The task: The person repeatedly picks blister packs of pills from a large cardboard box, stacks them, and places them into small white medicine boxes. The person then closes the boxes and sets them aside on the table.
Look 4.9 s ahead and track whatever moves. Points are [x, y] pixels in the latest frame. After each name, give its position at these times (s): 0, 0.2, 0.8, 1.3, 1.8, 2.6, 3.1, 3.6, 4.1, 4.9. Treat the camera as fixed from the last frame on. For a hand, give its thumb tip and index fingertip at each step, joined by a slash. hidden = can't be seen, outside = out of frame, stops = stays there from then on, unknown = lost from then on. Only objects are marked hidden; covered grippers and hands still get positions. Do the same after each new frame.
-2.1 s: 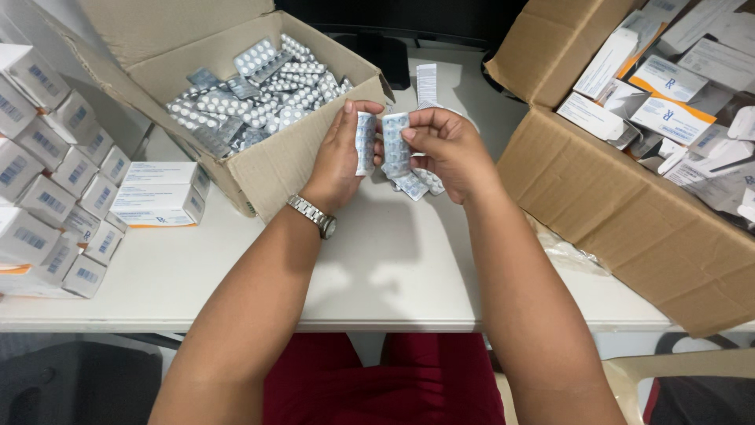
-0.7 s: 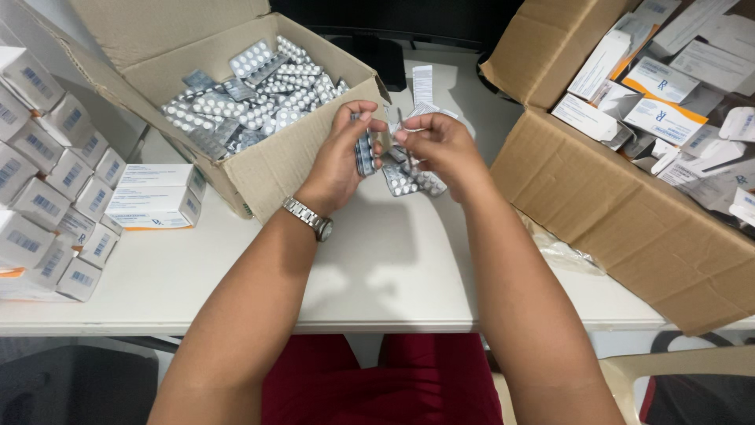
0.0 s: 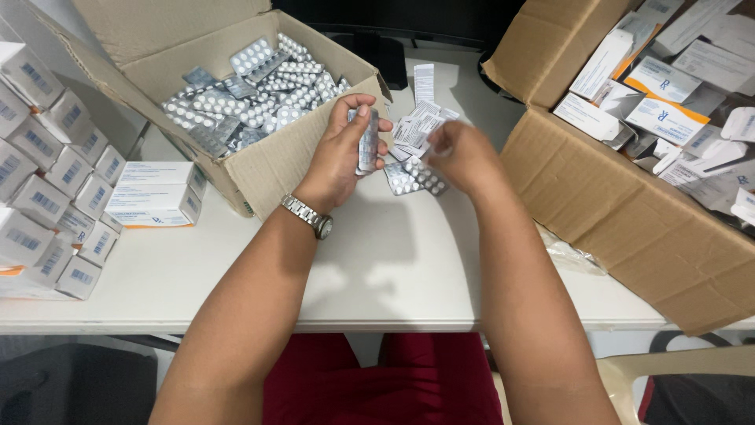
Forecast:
stack of silver blister packs: [367, 142] [361, 139] [361, 140] [362, 146] [369, 179] [365, 152] [360, 152] [364, 148] [372, 148] [361, 138]
silver blister pack: [427, 177] [420, 170] [413, 137] [403, 136] [381, 176] hidden hidden hidden hidden hidden
silver blister pack: [401, 179] [401, 179] [401, 179] [401, 179] [405, 182] [410, 185] [413, 159] [399, 145] [380, 148] hidden
silver blister pack: hidden hidden hidden hidden hidden [409, 170] [409, 170] [409, 170] [409, 170] [419, 186]
left hand: [364, 108]/[375, 101] [358, 104]/[370, 97] [357, 106]/[373, 103] [362, 109]/[384, 112] [387, 131]/[404, 150] [372, 118]/[385, 123] [367, 120]/[380, 121] [372, 114]/[383, 115] [381, 117]/[386, 108] [366, 110]/[363, 96]
right hand: [426, 163]/[435, 146] [419, 197]/[430, 160] [423, 132]/[407, 127] [411, 131]/[406, 120] [381, 176]/[378, 147] [411, 205]/[406, 182] [407, 139]/[409, 143] [412, 125]/[408, 126] [401, 134]/[412, 125] [420, 192]/[431, 170]

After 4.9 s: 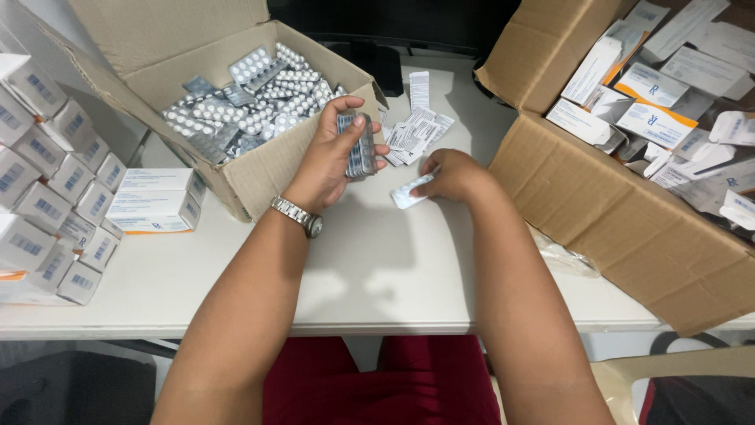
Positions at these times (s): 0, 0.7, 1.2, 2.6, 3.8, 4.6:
stack of silver blister packs: [357, 144] [357, 139] [371, 147] [364, 144] [392, 158] hidden
silver blister pack: [413, 190] [368, 131] hidden hidden hidden hidden
left hand: [362, 117]/[360, 103] [356, 110]/[353, 90] [384, 135]/[382, 112] [360, 116]/[367, 95] [399, 152]/[399, 141] [385, 144]/[394, 134]
right hand: [417, 197]/[427, 176] [388, 146]/[391, 148] [403, 108]/[411, 100] [364, 69]/[359, 60] [234, 135]/[222, 108] [267, 78]/[269, 61]

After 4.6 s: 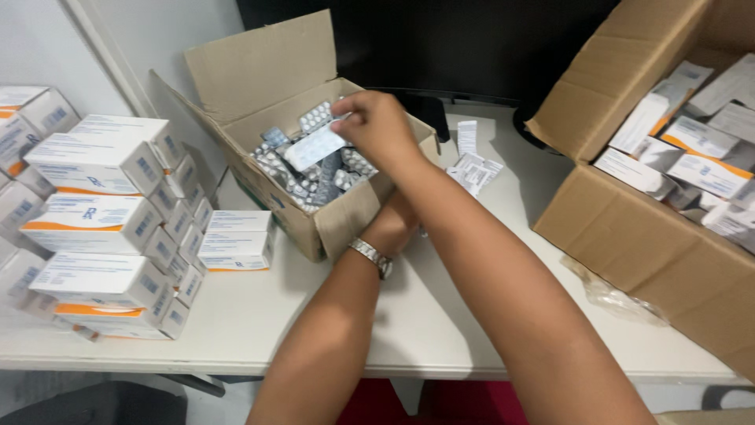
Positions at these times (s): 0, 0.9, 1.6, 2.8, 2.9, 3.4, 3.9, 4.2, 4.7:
stack of silver blister packs: hidden [425, 197] [416, 189] [442, 180] [442, 180] [438, 182] [436, 183] [434, 183] [427, 184]
silver blister pack: [316, 145] [464, 179] [432, 179] hidden hidden hidden hidden hidden hidden
left hand: [441, 188]/[447, 179] [431, 175]/[424, 153] [428, 170]/[412, 140] [416, 168]/[440, 139] [417, 175]/[439, 139] [429, 183]/[437, 140] [442, 190]/[437, 143] [443, 189]/[436, 145] [440, 191]/[417, 134]
right hand: [336, 129]/[338, 114] [477, 153]/[481, 143] [431, 223]/[446, 134] [414, 225]/[432, 144] [413, 226]/[432, 144] [411, 226]/[427, 146] [407, 229]/[424, 148] stops

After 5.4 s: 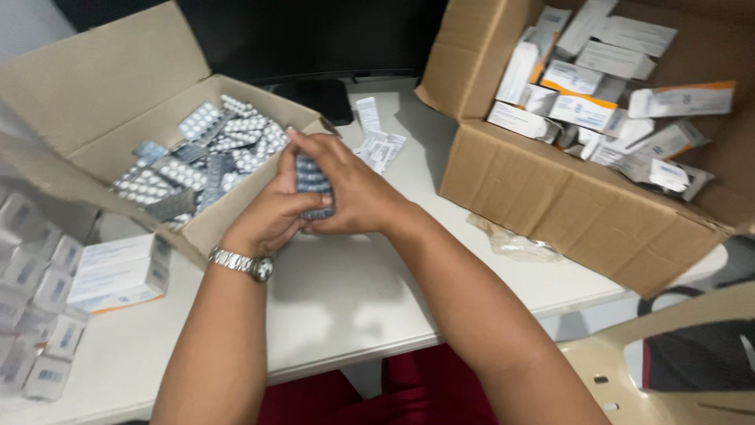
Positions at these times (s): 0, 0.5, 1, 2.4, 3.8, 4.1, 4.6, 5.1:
stack of silver blister packs: [313, 185] [308, 187] [301, 184] [246, 154] [278, 170] [276, 171] [312, 172] [314, 172]
small white and orange medicine box: hidden hidden hidden [334, 189] [330, 221] [329, 222] [328, 226] [333, 220]
left hand: [320, 200]/[301, 135] [301, 172]/[320, 157] [322, 178]/[325, 163] [240, 142]/[253, 113] [296, 162]/[298, 137] [292, 159]/[293, 137] [334, 165]/[317, 140] [331, 163]/[312, 139]
right hand: [308, 234]/[289, 128] [305, 227]/[295, 124] [325, 207]/[322, 101] [340, 227]/[332, 184] [339, 189]/[343, 182] [319, 213]/[339, 186] [316, 227]/[345, 203] [321, 219]/[340, 206]

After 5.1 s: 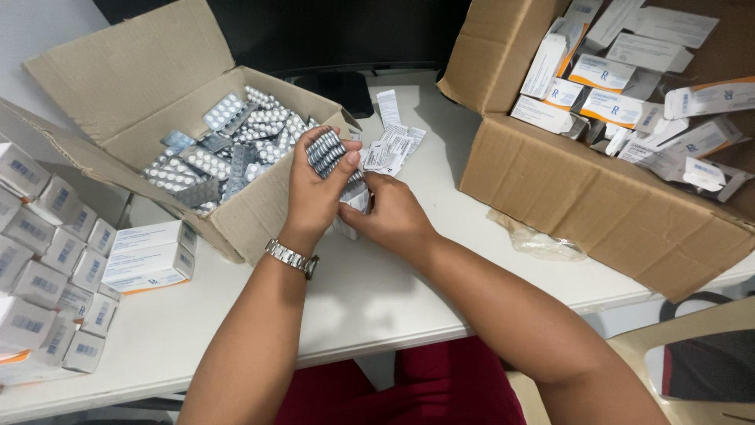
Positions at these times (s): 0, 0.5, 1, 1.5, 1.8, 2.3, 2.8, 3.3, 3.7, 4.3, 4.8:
stack of silver blister packs: [335, 164] [332, 164] [331, 171] [332, 171] [328, 170] [326, 170] [347, 169] [346, 167] [354, 178] [362, 184] [358, 186]
left hand: [353, 155]/[334, 130] [349, 153]/[326, 133] [349, 158]/[324, 142] [353, 168]/[334, 142] [345, 163]/[332, 142] [344, 167]/[330, 144] [371, 176]/[357, 147] [367, 168]/[352, 144] [372, 194]/[359, 160] [365, 179]/[373, 178] [362, 218]/[358, 150]
right hand: [341, 210]/[361, 198] [342, 207]/[363, 187] [340, 208]/[358, 192] [334, 212]/[354, 184] [330, 211]/[358, 167] [331, 213]/[349, 181] [338, 212]/[356, 177] [338, 212]/[358, 176] [345, 210]/[366, 172] [343, 210]/[374, 147] [398, 180]/[377, 155]

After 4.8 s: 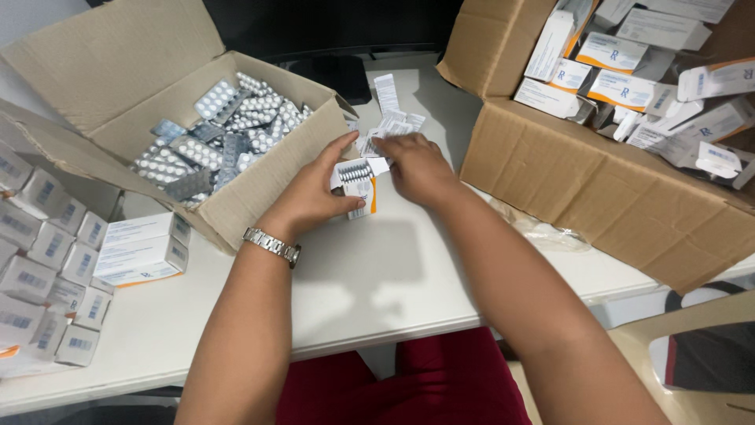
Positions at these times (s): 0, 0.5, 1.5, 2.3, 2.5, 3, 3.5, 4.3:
stack of silver blister packs: [355, 175] [356, 170] [375, 178] [371, 179] [372, 171] [370, 166] [376, 165] hidden
small white and orange medicine box: [359, 192] [360, 189] [377, 195] [378, 195] [377, 191] [374, 187] stops
folded paper leaflet: [392, 132] [392, 139] [370, 157] [367, 165] [365, 159] hidden hidden hidden
left hand: [359, 208]/[354, 137] [361, 201]/[364, 148] [381, 210]/[355, 115] [384, 212]/[359, 113] [379, 211]/[354, 114] [368, 198]/[328, 134] [374, 196]/[358, 165] [371, 190]/[362, 159]
right hand: [397, 168]/[375, 141] [403, 149]/[409, 143] [378, 161]/[375, 152] [369, 171]/[364, 163] [379, 158]/[369, 151] [387, 156]/[380, 156] [395, 149]/[392, 139] [385, 157]/[373, 148]

